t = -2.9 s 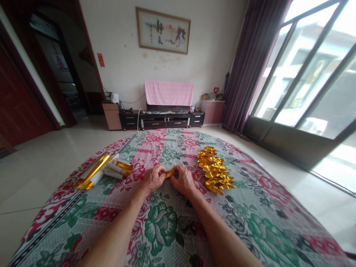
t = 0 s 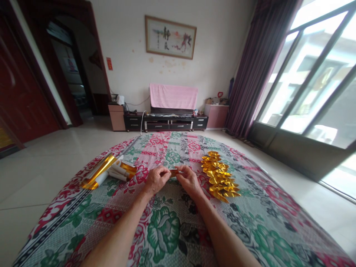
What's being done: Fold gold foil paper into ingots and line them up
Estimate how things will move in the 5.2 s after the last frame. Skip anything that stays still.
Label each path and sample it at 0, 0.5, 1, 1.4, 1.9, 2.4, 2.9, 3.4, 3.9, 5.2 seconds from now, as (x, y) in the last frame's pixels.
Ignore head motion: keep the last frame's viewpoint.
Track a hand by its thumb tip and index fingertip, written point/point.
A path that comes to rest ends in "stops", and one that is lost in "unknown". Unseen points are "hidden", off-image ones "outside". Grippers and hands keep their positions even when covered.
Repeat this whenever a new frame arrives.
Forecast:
left hand: (169, 173)/(170, 176) (170, 173)/(170, 176) (171, 174)/(171, 176) (171, 174)/(171, 176) (171, 174)/(171, 165) (169, 172)/(170, 165) (169, 171)/(170, 166) (169, 171)/(171, 169) (169, 172)/(171, 169) (169, 176)/(173, 178)

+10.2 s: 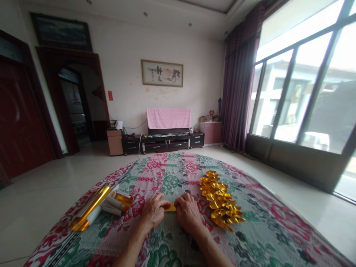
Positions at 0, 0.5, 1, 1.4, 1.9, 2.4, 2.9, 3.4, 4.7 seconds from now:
left hand: (162, 207)/(169, 206) (170, 206)/(171, 205) (168, 207)/(170, 206) (167, 207)/(170, 206) (165, 208)/(170, 206) (165, 207)/(170, 206) (165, 207)/(170, 206) (162, 210)/(169, 206) (166, 205)/(168, 202)

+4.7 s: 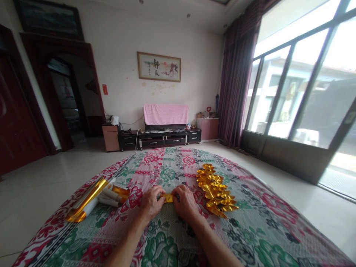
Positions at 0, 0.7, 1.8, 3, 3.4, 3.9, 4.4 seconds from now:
left hand: (163, 197)/(165, 194) (163, 196)/(166, 196) (161, 196)/(167, 196) (163, 199)/(165, 201) stops
right hand: (176, 197)/(173, 195) (176, 194)/(173, 195) (175, 196)/(171, 196) (174, 199)/(171, 202) stops

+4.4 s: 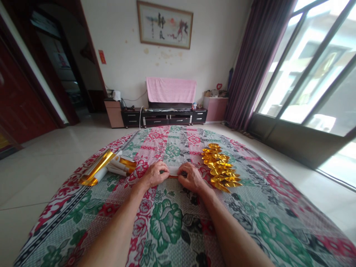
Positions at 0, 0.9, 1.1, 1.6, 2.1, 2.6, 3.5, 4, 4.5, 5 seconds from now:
left hand: (168, 173)/(169, 175) (168, 165)/(170, 164) (164, 168)/(169, 166) (168, 175)/(170, 173) (168, 174)/(170, 174) (168, 170)/(168, 174) stops

